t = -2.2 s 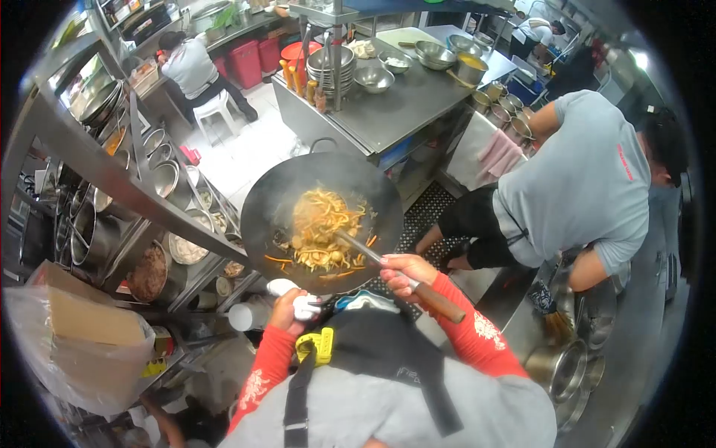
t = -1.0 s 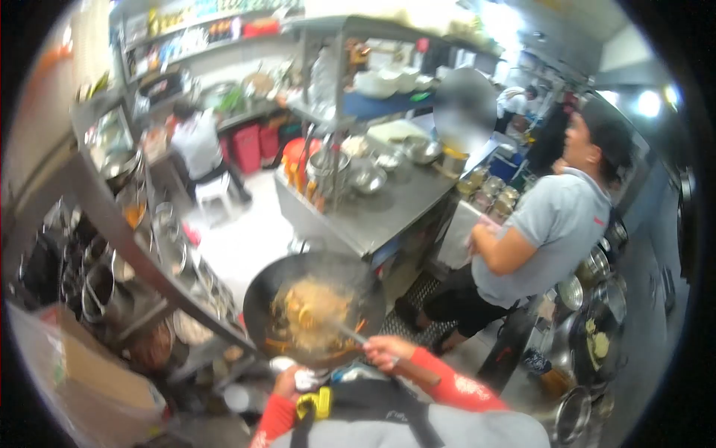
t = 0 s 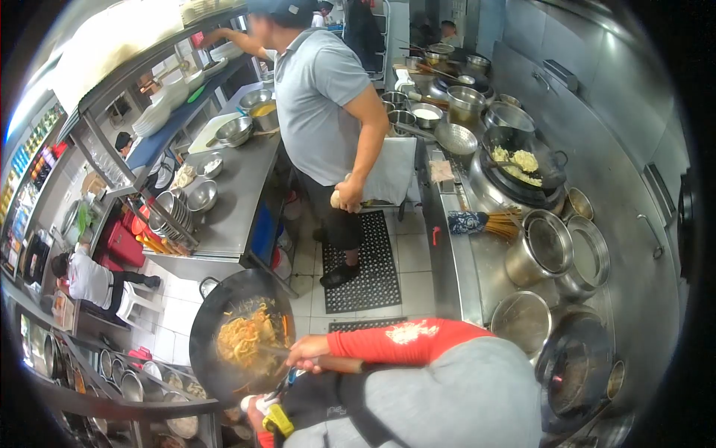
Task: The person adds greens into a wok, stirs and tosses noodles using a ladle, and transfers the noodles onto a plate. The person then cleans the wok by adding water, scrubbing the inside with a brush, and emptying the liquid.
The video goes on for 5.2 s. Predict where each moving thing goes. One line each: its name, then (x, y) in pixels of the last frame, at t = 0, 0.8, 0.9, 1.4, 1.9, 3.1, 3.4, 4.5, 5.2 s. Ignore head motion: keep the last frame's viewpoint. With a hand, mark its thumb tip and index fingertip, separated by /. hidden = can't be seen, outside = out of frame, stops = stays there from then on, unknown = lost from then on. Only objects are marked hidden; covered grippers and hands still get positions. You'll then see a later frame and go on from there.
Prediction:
black wok: (242, 337) (244, 337) (244, 337) (242, 336) (237, 343) (193, 316) (193, 308) stops
metal ladle with wooden handle: (286, 355) (290, 355) (290, 355) (288, 354) (281, 356) (190, 264) (203, 200) (236, 196) (222, 255)
white cloth: (257, 404) (263, 404) (263, 404) (264, 406) (265, 404) (226, 376) (227, 364) (228, 359) (236, 357)
stir-fried noodles: (248, 340) (251, 343) (251, 343) (246, 341) (237, 345) (183, 322) (194, 309) (204, 311) (199, 317)
left hand: (257, 399)/(261, 398) (267, 399)/(268, 397) (265, 398)/(268, 397) (263, 399)/(267, 399) (261, 397)/(266, 396) (224, 368)/(228, 366) (224, 356)/(228, 356) (222, 352)/(225, 350) (233, 349)/(237, 348)
right hand: (287, 363)/(291, 363) (290, 364)/(299, 364) (290, 365)/(299, 364) (289, 364)/(292, 363) (285, 363)/(292, 361) (207, 254)/(198, 267) (214, 191)/(207, 204) (262, 208)/(250, 193) (250, 265)/(236, 252)

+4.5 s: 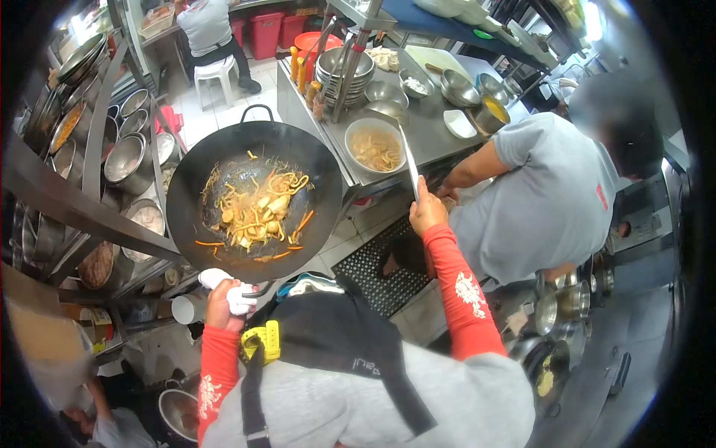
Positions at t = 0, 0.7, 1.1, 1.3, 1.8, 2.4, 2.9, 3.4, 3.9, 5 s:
black wok: (254, 202) (247, 208) (241, 217) (240, 211) (257, 231) (272, 215) (274, 208) (275, 206) (276, 208) (255, 206)
metal ladle with wooden handle: (411, 162) (338, 201) (294, 225) (324, 225) (276, 273) (352, 231) (416, 189) (417, 167) (323, 205) (284, 253)
white cloth: (232, 291) (239, 295) (227, 296) (235, 287) (235, 300) (240, 297) (244, 291) (246, 288) (251, 295) (231, 284)
stir-fried noodles: (257, 211) (251, 206) (244, 226) (241, 220) (224, 221) (298, 157) (384, 139) (381, 150) stops
left hand: (232, 279)/(238, 280) (245, 288)/(250, 289) (233, 289)/(238, 291) (245, 282)/(247, 283) (244, 294)/(247, 295) (247, 289)/(250, 290) (249, 282)/(253, 283) (250, 279)/(255, 281) (257, 288)/(261, 288) (238, 280)/(242, 281)
right hand: (416, 204)/(424, 177) (349, 244)/(352, 214) (326, 275)/(321, 243) (337, 259)/(335, 245) (304, 292)/(291, 285) (376, 254)/(366, 244) (413, 205)/(410, 194) (409, 214)/(424, 187) (325, 247)/(329, 218) (315, 281)/(311, 247)

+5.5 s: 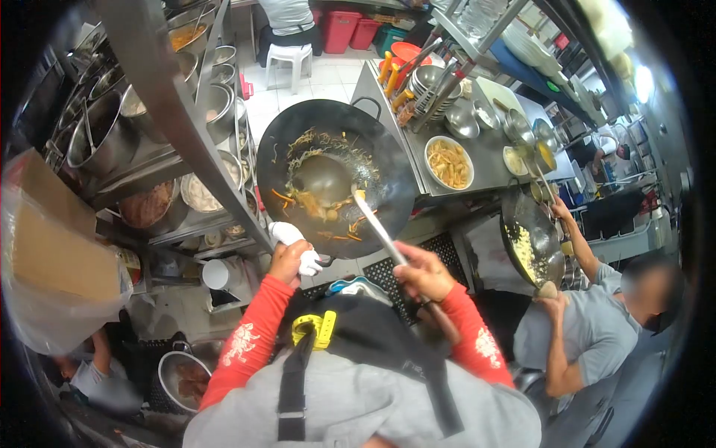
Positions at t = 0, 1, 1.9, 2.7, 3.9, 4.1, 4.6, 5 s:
black wok: (336, 179) (327, 197) (331, 205) (330, 209) (329, 195) (325, 206) (334, 221) (360, 200)
metal ladle with wooden handle: (378, 230) (381, 229) (363, 245) (357, 257) (386, 256) (374, 274) (384, 248) (480, 205)
white cloth: (296, 246) (292, 254) (294, 257) (291, 254) (292, 240) (291, 244) (294, 258) (307, 263)
left hand: (308, 245)/(310, 247) (299, 251)/(301, 252) (304, 252)/(305, 254) (301, 253)/(301, 255) (302, 236)/(302, 240) (299, 241)/(300, 244) (303, 253)/(304, 257) (315, 261)/(318, 262)
right hand: (398, 268)/(396, 241) (394, 241)/(387, 235) (389, 260)/(375, 255) (387, 275)/(372, 268) (399, 277)/(391, 268) (386, 287)/(375, 282) (403, 258)/(393, 255) (475, 231)/(481, 213)

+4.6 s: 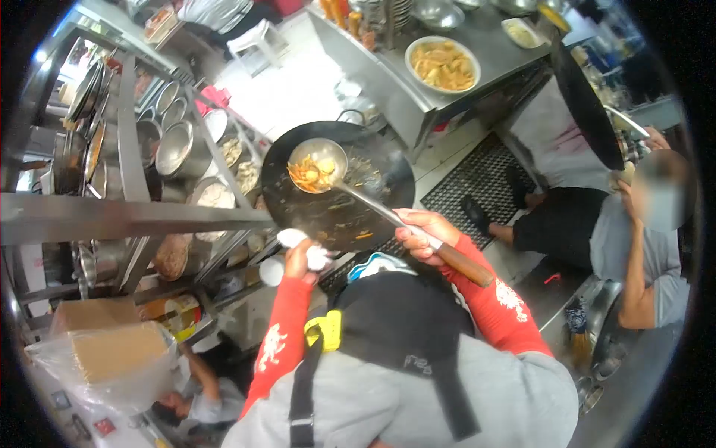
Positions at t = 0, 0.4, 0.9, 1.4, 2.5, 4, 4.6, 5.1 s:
black wok: (338, 187) (340, 162) (345, 169) (345, 176) outside outside stops
metal ladle with wooden handle: (380, 209) (482, 110) (455, 95) (446, 78) outside outside outside outside
white cloth: (305, 248) (302, 260) (290, 266) (282, 276) outside outside outside (452, 430)
left hand: (312, 239)/(315, 241) (309, 254)/(313, 254) (298, 264)/(301, 262) (291, 276)/(296, 274) outside outside outside (445, 442)/(448, 428)
right hand: (406, 213)/(394, 213) (488, 148)/(491, 118) (458, 132)/(469, 105) (456, 153)/(476, 114) outside outside outside outside

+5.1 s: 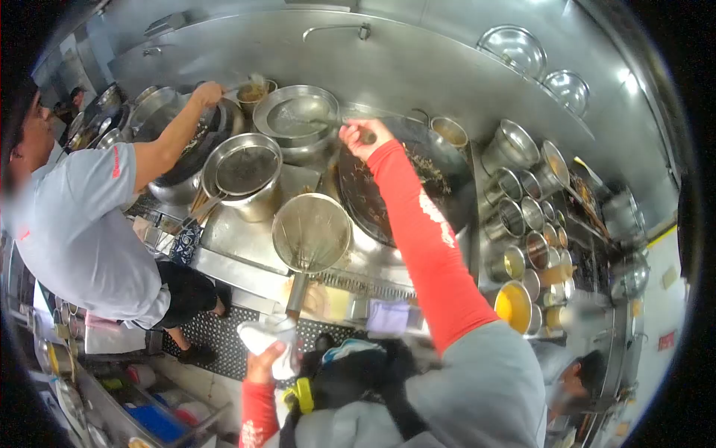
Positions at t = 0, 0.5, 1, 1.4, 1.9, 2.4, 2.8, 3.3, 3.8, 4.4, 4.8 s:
metal ladle with wooden handle: (340, 124) (416, 198) (441, 179) (331, 65) (383, 123) (344, 110) (373, 113) (343, 90) (399, 122) (374, 123) (349, 108)
white cloth: (271, 343) (328, 315) (349, 295) (343, 294) (345, 295) (345, 298) (332, 289) (343, 297) (344, 300) (310, 307) (280, 304)
metal swivel faucet: (333, 28) (333, 28) (333, 29) (333, 29) (342, 32) (342, 36) (342, 40) (348, 33) (356, 38) (340, 34) (339, 32)
left hand: (281, 345)/(286, 329) (336, 321)/(347, 312) (359, 306)/(356, 292) (343, 305)/(331, 281) (339, 301)/(332, 282) (341, 306)/(333, 281) (340, 306)/(318, 279) (337, 308)/(328, 285) (335, 306)/(329, 287) (322, 325)/(307, 299) (296, 320)/(287, 294)
right hand: (351, 120)/(347, 126) (433, 211)/(432, 212) (462, 233)/(460, 204) (346, 99)/(345, 83) (380, 183)/(393, 158) (348, 156)/(358, 128) (373, 185)/(385, 156) (343, 140)/(356, 118) (396, 189)/(410, 159) (374, 186)/(385, 158) (354, 174)/(364, 146)

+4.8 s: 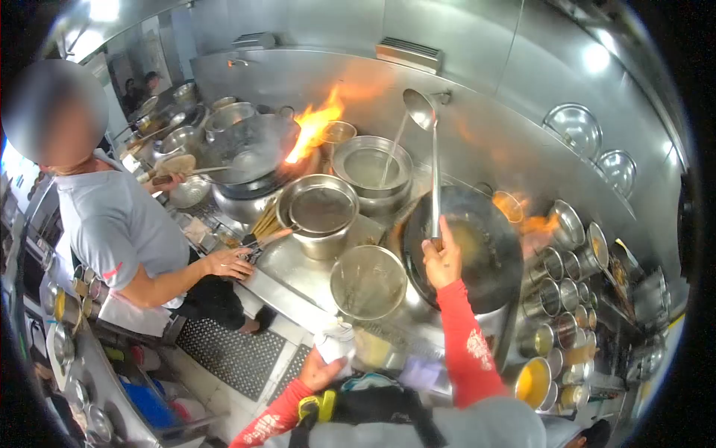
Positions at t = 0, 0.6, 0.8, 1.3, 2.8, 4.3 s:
metal ladle with wooden handle: (435, 179) (434, 172) (422, 189) (393, 187) (487, 395) hidden
white cloth: (335, 343) (335, 339) (327, 340) (313, 358) (467, 406) (394, 371)
bamboo wok brush: (476, 366) (476, 366) (476, 366) (476, 366) (476, 366) (505, 270)
left hand: (346, 360)/(342, 335) (346, 357)/(348, 333) (338, 359)/(341, 335) (327, 378)/(327, 353) (469, 413)/(475, 396) (396, 380)/(406, 361)
right hand: (428, 241)/(442, 217) (426, 233)/(441, 210) (420, 233)/(428, 215) (401, 186)/(401, 189) (464, 430)/(480, 419) (533, 299)/(523, 285)

